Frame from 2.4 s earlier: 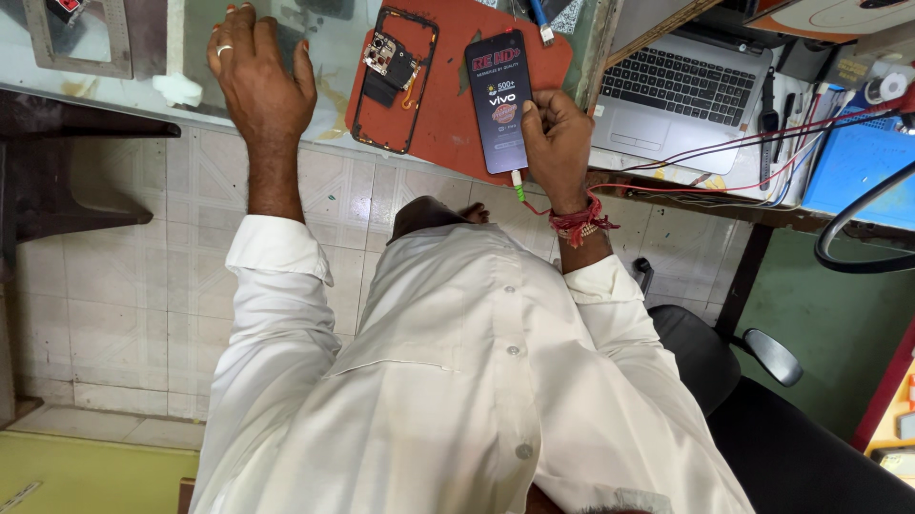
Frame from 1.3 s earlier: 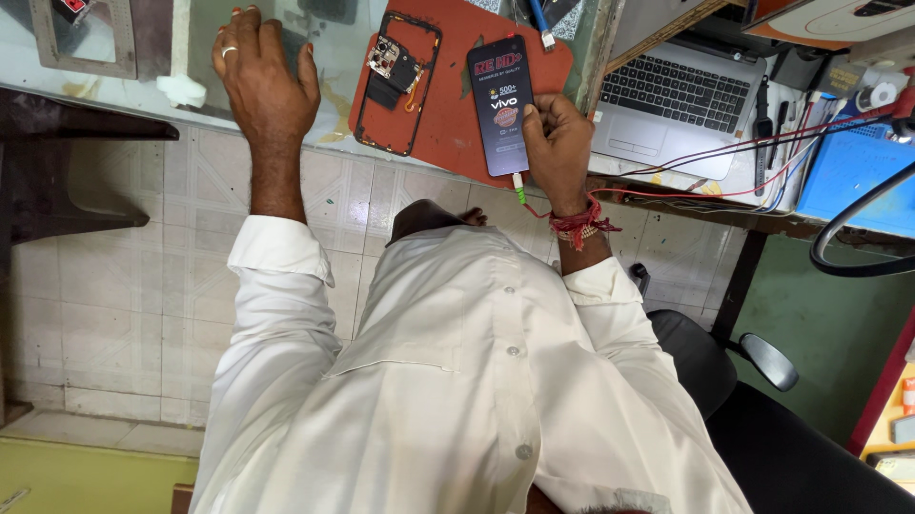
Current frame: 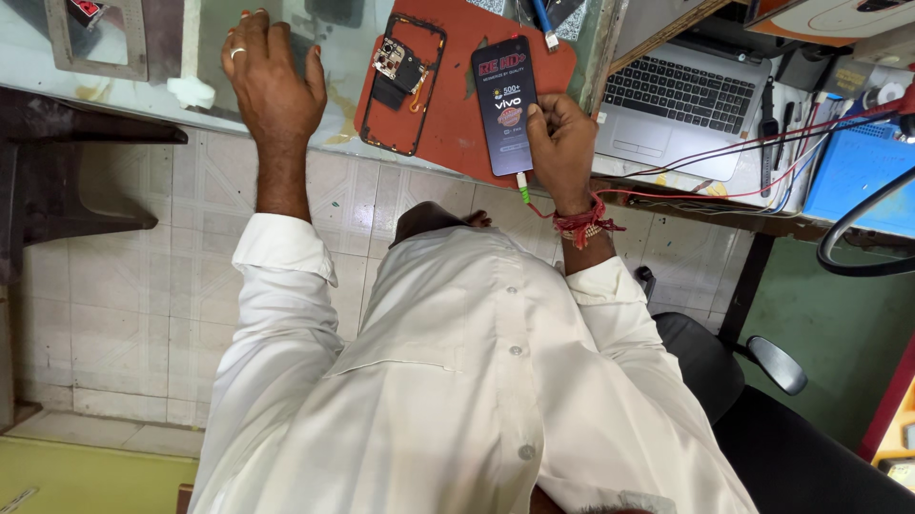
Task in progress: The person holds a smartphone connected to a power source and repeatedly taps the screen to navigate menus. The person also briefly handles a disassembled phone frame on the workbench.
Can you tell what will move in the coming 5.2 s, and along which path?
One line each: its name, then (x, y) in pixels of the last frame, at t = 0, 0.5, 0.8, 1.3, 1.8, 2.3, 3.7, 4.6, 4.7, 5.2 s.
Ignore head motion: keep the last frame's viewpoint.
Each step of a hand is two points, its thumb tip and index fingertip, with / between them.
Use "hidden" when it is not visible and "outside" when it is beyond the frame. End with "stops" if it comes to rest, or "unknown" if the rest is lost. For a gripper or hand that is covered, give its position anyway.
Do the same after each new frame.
vivo smartphone with printed screen film: (508, 106) (508, 104) (511, 104) (511, 104) (511, 109) (515, 107) (514, 110) (525, 94) (530, 98) (564, 103)
left hand: (310, 53)/(282, 31) (312, 52)/(286, 34) (313, 52)/(289, 47) (311, 51)/(292, 50) (313, 53)/(292, 47) (317, 51)/(294, 48) (315, 55)/(294, 48) (332, 58)/(308, 51) (350, 59)/(318, 54) (416, 92)/(391, 55)
right hand: (531, 107)/(528, 107) (534, 106)/(529, 105) (535, 106)/(531, 105) (536, 107)/(532, 106) (536, 108)/(532, 107) (541, 109)/(535, 107) (541, 109)/(535, 107) (552, 100)/(545, 97) (557, 103)/(549, 99) (591, 110)/(584, 106)

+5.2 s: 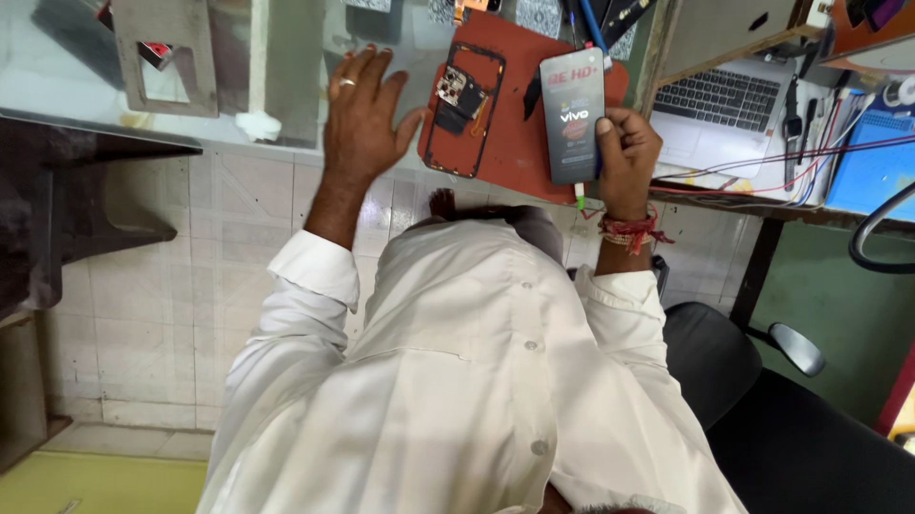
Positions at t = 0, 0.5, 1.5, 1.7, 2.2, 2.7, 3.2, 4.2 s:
disassembled black phone frame: (465, 111) (465, 111) (465, 111) (463, 122) (465, 128) stops
left hand: (426, 108)/(402, 73) (456, 93)/(460, 51) (465, 86)/(463, 27) (456, 90)/(457, 34) (472, 96)/(479, 45) (476, 100)/(484, 48) (483, 106)/(492, 50) (484, 104)/(494, 48)

